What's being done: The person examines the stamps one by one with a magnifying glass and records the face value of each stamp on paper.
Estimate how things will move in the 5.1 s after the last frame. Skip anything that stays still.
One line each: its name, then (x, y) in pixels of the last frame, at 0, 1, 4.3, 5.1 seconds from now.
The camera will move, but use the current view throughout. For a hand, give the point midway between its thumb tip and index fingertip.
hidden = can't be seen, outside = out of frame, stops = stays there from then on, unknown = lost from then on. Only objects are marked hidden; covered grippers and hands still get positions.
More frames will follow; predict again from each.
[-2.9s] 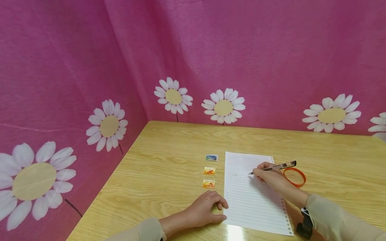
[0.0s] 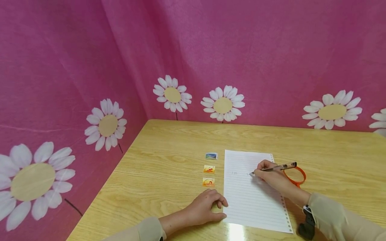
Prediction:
black and clear pen: (275, 169) (275, 169) (348, 182) (373, 186)
right hand: (256, 170) (256, 170) (303, 167) (326, 168)

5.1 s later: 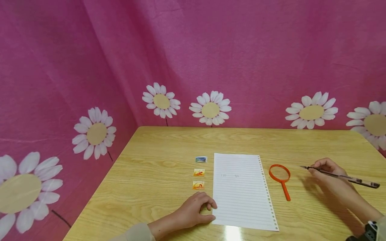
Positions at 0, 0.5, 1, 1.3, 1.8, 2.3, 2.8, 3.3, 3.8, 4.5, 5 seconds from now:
black and clear pen: (338, 177) (336, 174) (337, 174) (321, 181) (319, 183) (312, 191) (299, 175) stops
left hand: (217, 209) (217, 209) (216, 210) (217, 210) (217, 210) (216, 210) (216, 209) (201, 173) (199, 160) stops
right hand: (307, 165) (306, 163) (309, 161) (314, 161) (309, 162) (297, 168) (294, 170) (292, 172) (289, 180) (285, 191) (288, 189)

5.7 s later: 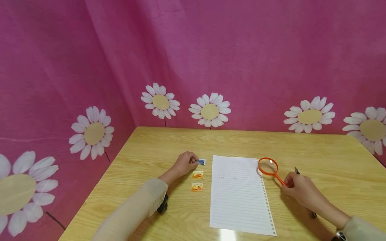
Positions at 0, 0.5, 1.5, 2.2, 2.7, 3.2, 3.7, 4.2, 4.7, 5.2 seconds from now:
orange magnifying glass: (274, 173) (259, 170) (230, 166) (218, 164) (216, 164) (216, 164) (216, 164) (221, 164) (230, 164) (240, 165)
right hand: (282, 184) (269, 179) (242, 170) (231, 167) (228, 167) (228, 166) (229, 167) (234, 167) (243, 167) (252, 169)

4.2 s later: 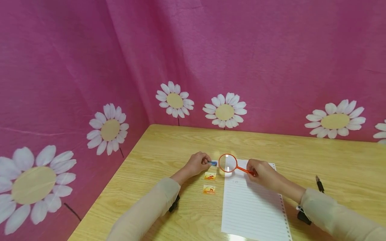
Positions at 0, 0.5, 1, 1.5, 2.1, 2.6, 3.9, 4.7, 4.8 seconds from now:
orange magnifying glass: (235, 167) (245, 168) (256, 170) (268, 172) (287, 177) (299, 180) (298, 188) stops
left hand: (212, 162) (213, 162) (212, 162) (212, 162) (213, 162) (213, 162) (220, 176) (232, 217) (232, 217)
right hand: (249, 171) (258, 171) (269, 174) (281, 178) (300, 184) (310, 189) (301, 201) (310, 191) (315, 187)

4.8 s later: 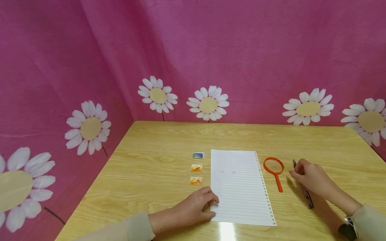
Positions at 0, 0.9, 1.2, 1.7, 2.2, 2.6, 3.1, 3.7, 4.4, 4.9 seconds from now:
black and clear pen: (303, 185) (305, 183) (307, 185) (305, 188) (303, 188) (304, 162) (315, 162) (295, 178) (274, 169) (265, 163)
right hand: (291, 171) (296, 163) (295, 161) (299, 164) (301, 167) (295, 164) (290, 164) (273, 173) (256, 171) (251, 169)

